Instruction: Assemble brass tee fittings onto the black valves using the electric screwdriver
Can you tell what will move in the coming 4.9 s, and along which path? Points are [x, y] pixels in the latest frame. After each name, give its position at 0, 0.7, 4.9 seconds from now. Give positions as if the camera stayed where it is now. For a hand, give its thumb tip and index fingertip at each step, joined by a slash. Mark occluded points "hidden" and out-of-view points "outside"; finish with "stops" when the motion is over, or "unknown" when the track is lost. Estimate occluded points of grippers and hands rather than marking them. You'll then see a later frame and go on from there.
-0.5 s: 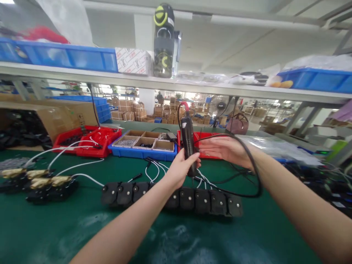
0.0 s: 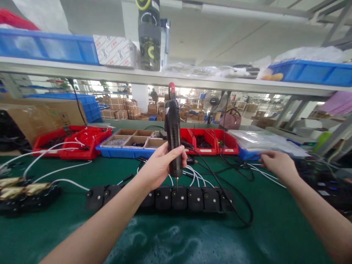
black electric screwdriver: [174, 137] [162, 147] hidden
left hand: [186, 147]/[182, 149] [176, 156]/[174, 156] unknown
right hand: [260, 153]/[256, 156] outside/[221, 258] [229, 200]/[227, 203]

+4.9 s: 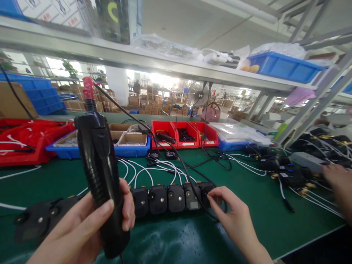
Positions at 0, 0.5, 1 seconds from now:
right hand: [211, 196]/[209, 200] [207, 192]/[208, 196] [211, 189]/[214, 188]

